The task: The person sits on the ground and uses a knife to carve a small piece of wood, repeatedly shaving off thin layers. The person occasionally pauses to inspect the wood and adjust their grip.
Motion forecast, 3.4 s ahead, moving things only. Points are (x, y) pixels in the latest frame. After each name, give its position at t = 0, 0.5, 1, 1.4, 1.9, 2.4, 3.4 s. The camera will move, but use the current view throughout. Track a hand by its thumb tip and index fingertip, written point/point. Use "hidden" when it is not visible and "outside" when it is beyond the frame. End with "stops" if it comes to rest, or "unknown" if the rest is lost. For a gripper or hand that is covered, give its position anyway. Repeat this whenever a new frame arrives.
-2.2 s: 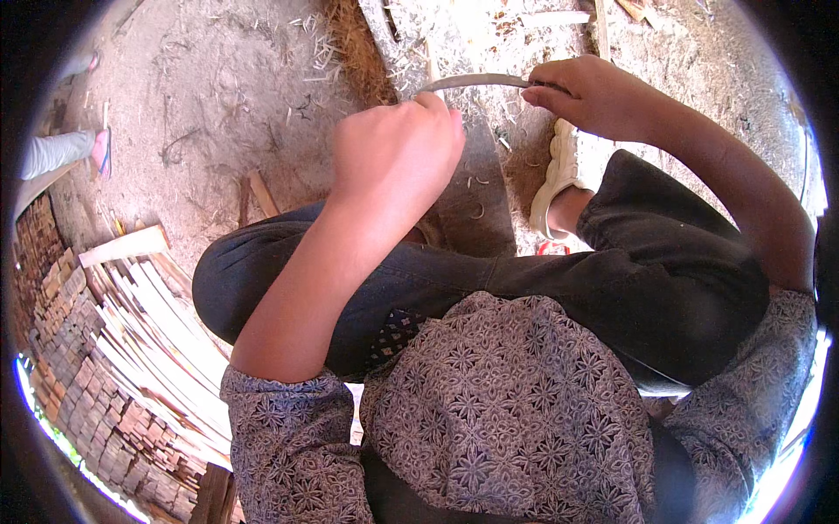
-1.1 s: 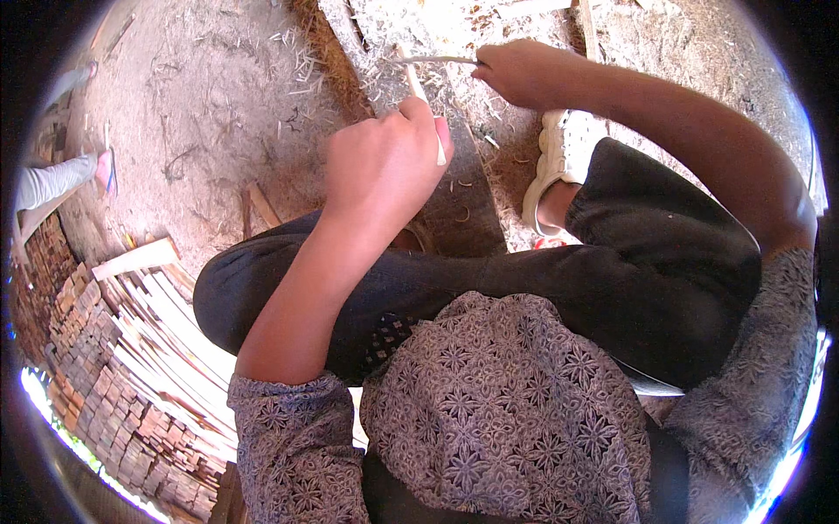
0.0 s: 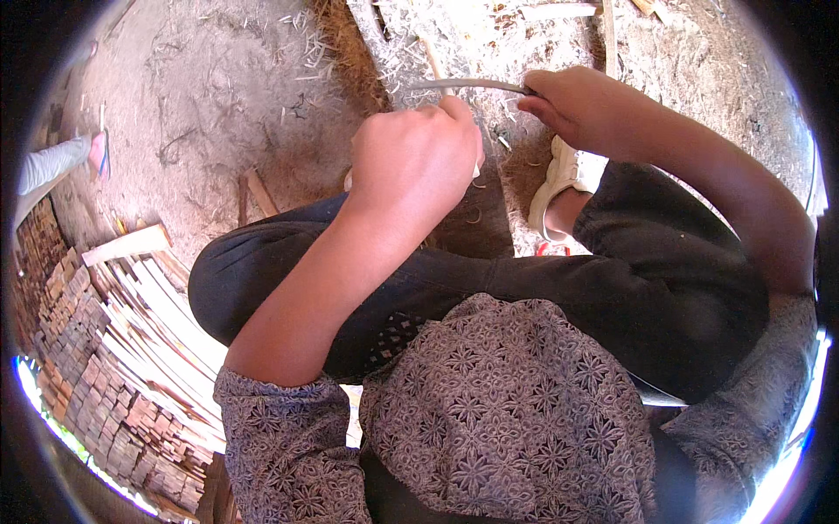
carving knife: (488, 84) (495, 88) (486, 62) (455, 33) (478, 58) (496, 55) (494, 62)
thin pale wooden stick: (450, 96) (448, 101) (439, 94) (448, 85) (441, 96) (444, 87) (435, 83)
left hand: (462, 132)/(438, 131) (454, 131)/(434, 133) (445, 112)/(416, 121) (462, 113)/(432, 124) (457, 124)/(425, 134) (460, 90)/(419, 109) (451, 85)/(414, 106)
right hand: (520, 105)/(541, 99) (523, 103)/(544, 97) (511, 82)/(534, 80) (479, 49)/(502, 42) (502, 73)/(525, 71) (541, 68)/(517, 45) (538, 82)/(528, 67)

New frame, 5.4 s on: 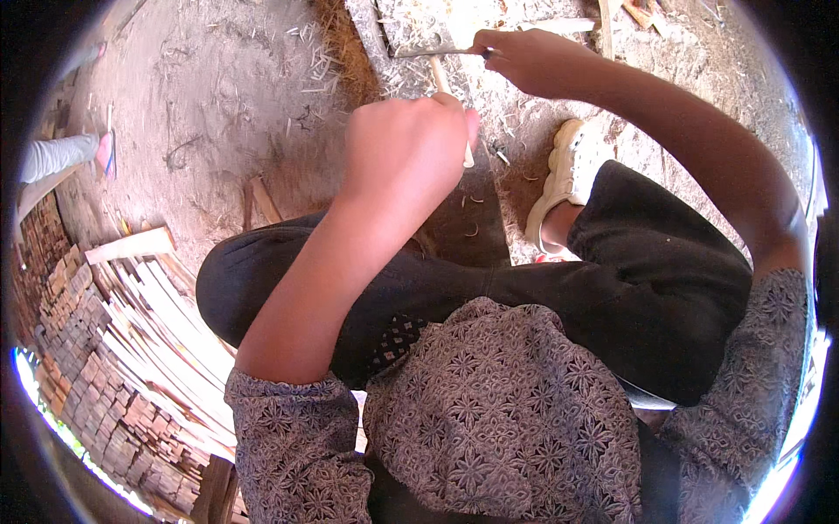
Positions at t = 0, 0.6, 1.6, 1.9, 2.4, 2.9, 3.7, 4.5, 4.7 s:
carving knife: (454, 51) (467, 73) (469, 51) (466, 48) (466, 61) (447, 80) (458, 49) (480, 52) (538, 44)
thin pale wooden stick: (450, 102) (429, 101) (422, 93) (428, 93) (417, 95) (403, 99) (405, 90) (345, 97) (251, 146)
left hand: (472, 119)/(436, 136) (440, 105)/(407, 128) (430, 92)/(403, 118) (433, 91)/(404, 119) (425, 92)/(390, 122) (437, 99)/(386, 124) (445, 99)/(385, 115) (372, 55)/(366, 34) (108, 187)/(109, 127)
right hand: (486, 63)/(480, 52) (509, 84)/(499, 73) (500, 60)/(497, 52) (497, 61)/(490, 50) (495, 73)/(487, 62) (504, 93)/(494, 78) (489, 63)/(484, 53) (507, 60)/(498, 49) (558, 56)/(552, 46)

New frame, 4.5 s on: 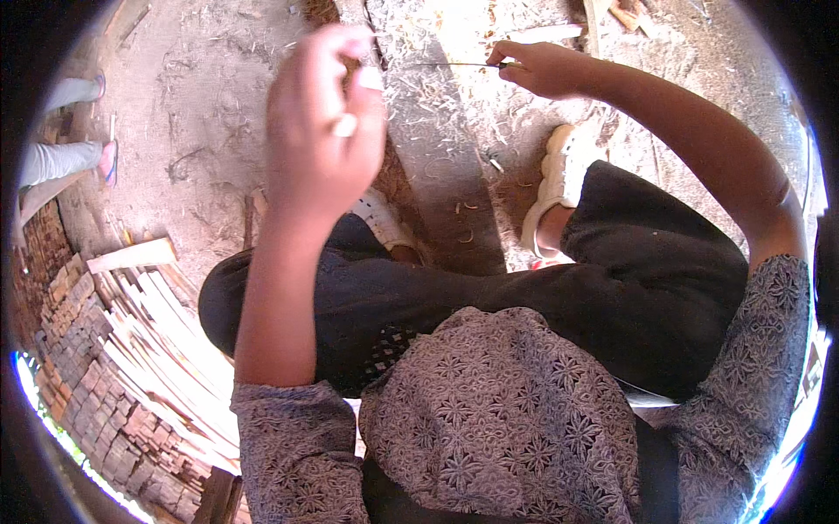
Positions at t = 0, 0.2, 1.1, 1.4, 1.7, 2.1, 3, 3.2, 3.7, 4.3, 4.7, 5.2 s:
carving knife: (476, 64) (531, 55) (515, 31) (522, 47) (523, 50) (516, 56) (453, 70) (434, 91) (451, 59) (449, 66) (435, 121) (443, 86)
thin pale wooden stick: (347, 105) (260, 147) (215, 148) (212, 158) (297, 97) (360, 59) (400, 133) (395, 132) (397, 125) (397, 133) (403, 123) (409, 112)
left hand: (372, 66)/(367, 46) (123, 176)/(126, 120) (148, 247)/(162, 223) (107, 215)/(135, 179) (192, 45)/(261, 31) (366, 27)/(363, 16) (403, 155)/(383, 174) (397, 152)/(380, 174) (396, 143)/(378, 155) (396, 153)/(379, 167) (401, 158)/(389, 170) (430, 139)/(400, 156)
right hand: (501, 72)/(493, 62) (551, 66)/(545, 57) (534, 38)/(528, 31) (533, 56)/(528, 46) (535, 58)/(527, 44) (538, 66)/(532, 51) (480, 75)/(472, 65) (477, 92)/(465, 83) (479, 65)/(478, 57) (479, 74)/(466, 63) (493, 127)/(460, 112) (489, 97)/(466, 83)

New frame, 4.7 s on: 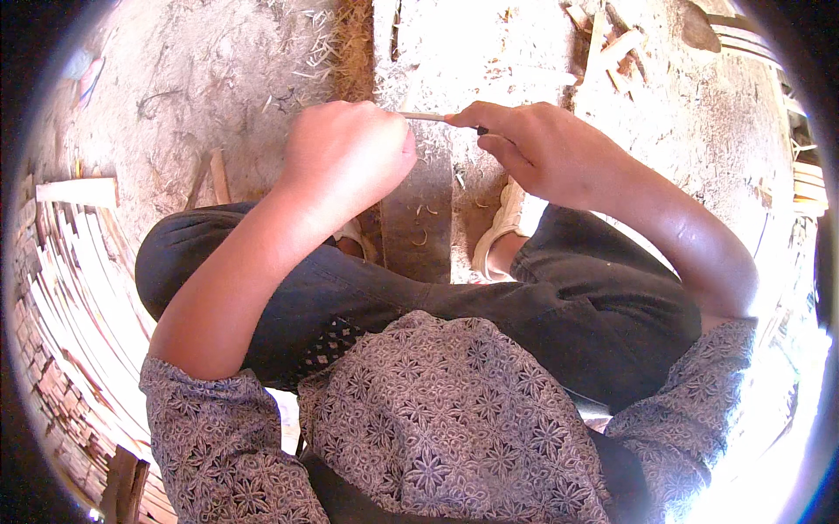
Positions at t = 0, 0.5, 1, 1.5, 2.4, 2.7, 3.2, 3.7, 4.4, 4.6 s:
carving knife: (435, 117) (448, 90) (435, 96) (441, 74) (447, 71) (440, 91) (421, 88) (440, 92) (445, 93) (444, 70)
thin pale wooden stick: (404, 109) (414, 101) (406, 104) (424, 88) (422, 96) (386, 102) (404, 94) (412, 105) (418, 104) (426, 103)
left hand: (391, 142)/(374, 151) (426, 131)/(389, 140) (410, 131)/(384, 143) (427, 117)/(397, 130) (425, 100)/(395, 125) (410, 83)/(380, 113) (409, 96)/(379, 118) (417, 112)/(386, 133) (426, 110)/(391, 130) (430, 113)/(396, 132)
right hand: (488, 137)/(460, 116) (488, 111)/(470, 93) (477, 116)/(464, 100) (473, 97)/(465, 81) (473, 96)/(463, 77) (477, 119)/(462, 95) (463, 117)/(448, 94) (478, 117)/(462, 96) (483, 119)/(467, 95) (478, 95)/(465, 74)

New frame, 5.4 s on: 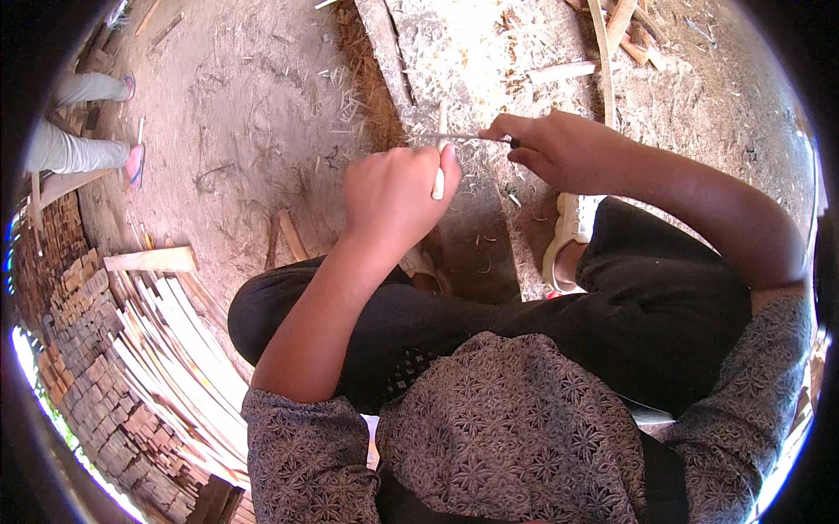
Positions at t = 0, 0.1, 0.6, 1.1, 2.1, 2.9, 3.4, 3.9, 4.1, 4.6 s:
carving knife: (472, 136) (471, 128) (476, 130) (470, 130) (471, 114) (482, 113) (486, 129) (489, 138) (481, 96) (480, 98)
thin pale wooden stick: (442, 152) (445, 150) (437, 148) (435, 144) (458, 159) (467, 152) (454, 154) (452, 158) (454, 145) (438, 147)
left hand: (449, 152)/(427, 179) (451, 153)/(428, 180) (444, 143)/(424, 175) (442, 140)/(424, 173) (469, 161)/(441, 181) (482, 173)/(456, 182) (469, 177)/(447, 186) (464, 174)/(444, 186) (464, 157)/(446, 171) (444, 152)/(431, 170)
right hand: (512, 154)/(493, 133) (508, 150)/(490, 131) (516, 147)/(492, 125) (510, 149)/(491, 127) (504, 133)/(486, 115) (507, 126)/(496, 115) (516, 136)/(501, 120) (514, 145)/(499, 130) (507, 109)/(500, 97) (503, 114)/(497, 100)

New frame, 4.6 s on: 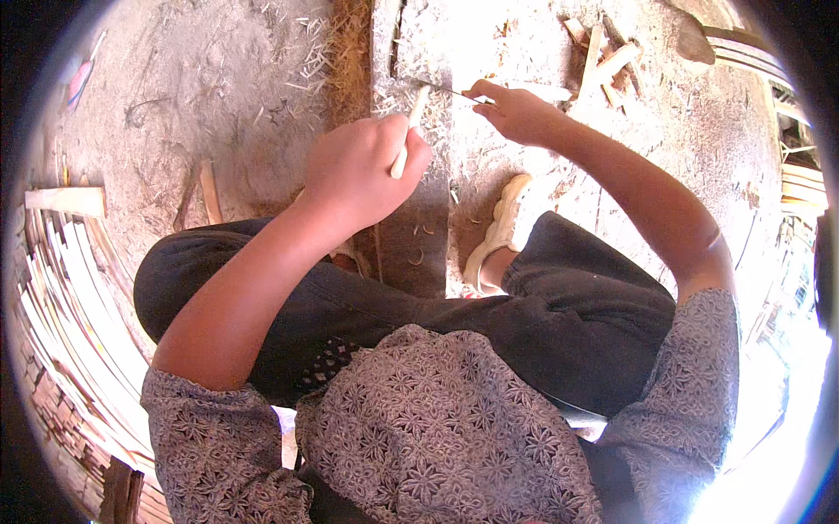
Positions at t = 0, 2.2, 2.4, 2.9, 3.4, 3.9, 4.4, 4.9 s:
carving knife: (454, 92) (446, 89) (458, 139) (446, 121) (432, 114) (441, 87) (461, 94) (462, 116)
thin pale wooden stick: (410, 128) (434, 134) (428, 143) (424, 138) (427, 144) (444, 132) (447, 133) (439, 142)
left hand: (417, 135)/(393, 150) (446, 153)/(416, 161) (442, 164)/(412, 170) (438, 168)/(406, 169) (434, 170)/(405, 172) (459, 156)/(423, 162) (456, 155)/(422, 163) (444, 161)/(413, 165)
right hand: (473, 113)/(469, 98) (469, 111)/(464, 96) (482, 153)/(472, 135) (475, 137)/(463, 122) (463, 131)/(454, 115) (468, 102)/(462, 89) (479, 114)/(472, 99) (481, 137)/(472, 121)

